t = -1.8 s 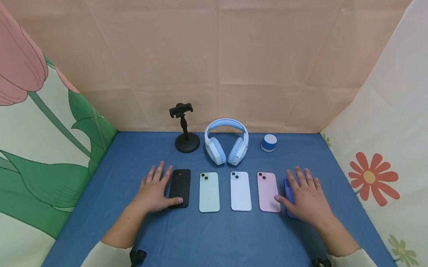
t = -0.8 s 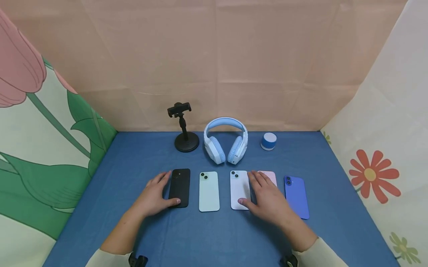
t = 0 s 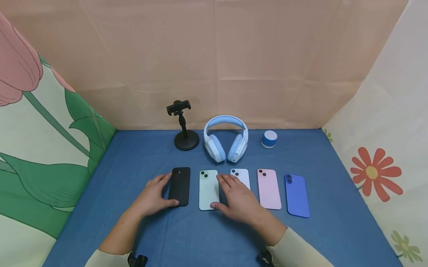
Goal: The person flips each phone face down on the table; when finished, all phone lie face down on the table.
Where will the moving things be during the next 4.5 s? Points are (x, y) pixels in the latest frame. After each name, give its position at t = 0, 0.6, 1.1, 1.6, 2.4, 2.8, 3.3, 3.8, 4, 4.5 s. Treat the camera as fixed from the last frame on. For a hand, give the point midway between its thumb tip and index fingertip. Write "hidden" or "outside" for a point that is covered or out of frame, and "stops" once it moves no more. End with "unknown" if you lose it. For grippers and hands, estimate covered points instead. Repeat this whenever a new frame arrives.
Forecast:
right hand: (211, 191) (194, 193) (184, 194) (183, 195) (184, 197) (184, 197) (181, 195) (178, 190) stops

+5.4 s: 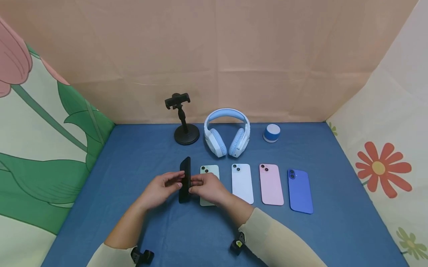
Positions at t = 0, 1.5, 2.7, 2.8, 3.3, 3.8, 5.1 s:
left hand: (180, 178) (178, 181) (185, 179) (187, 180) (192, 180) (196, 180) (193, 175)
right hand: (185, 186) (187, 187) (196, 185) (199, 185) (209, 184) (213, 183) (213, 183)

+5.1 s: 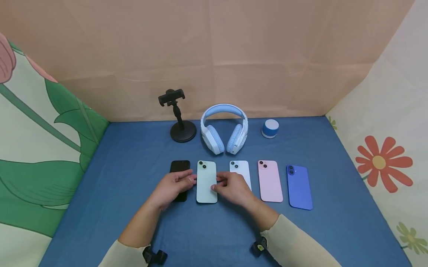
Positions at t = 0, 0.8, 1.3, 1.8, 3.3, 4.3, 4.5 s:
left hand: (190, 174) (193, 170) (196, 170) (198, 174) (199, 176) (203, 174) (205, 174)

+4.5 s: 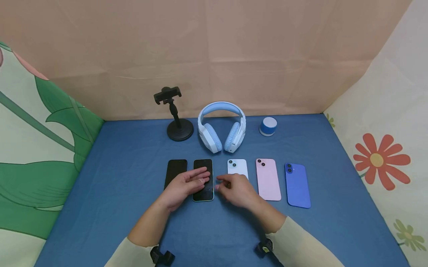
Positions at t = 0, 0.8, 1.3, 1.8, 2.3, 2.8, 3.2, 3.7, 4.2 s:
left hand: (203, 174) (216, 177) (224, 177) (224, 176) (220, 172) (222, 169) (224, 168) (226, 169) (226, 173)
right hand: (213, 183) (233, 178) (242, 177) (243, 178) (244, 177) (238, 179) stops

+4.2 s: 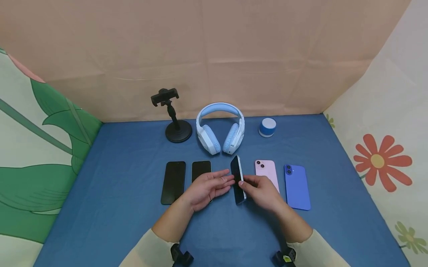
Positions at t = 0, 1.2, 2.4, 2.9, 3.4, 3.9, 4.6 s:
left hand: (225, 175) (221, 175) (225, 175) (236, 175) (250, 181) (254, 181) (251, 177)
right hand: (236, 180) (237, 186) (240, 185) (252, 181) (267, 181) (271, 184) (271, 184)

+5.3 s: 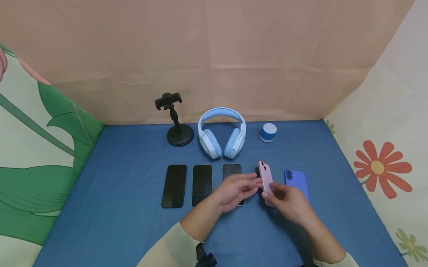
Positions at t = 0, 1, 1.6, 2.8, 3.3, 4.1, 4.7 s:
right hand: (263, 190) (265, 188) (269, 188) (274, 188) (272, 190) (270, 193) (272, 189)

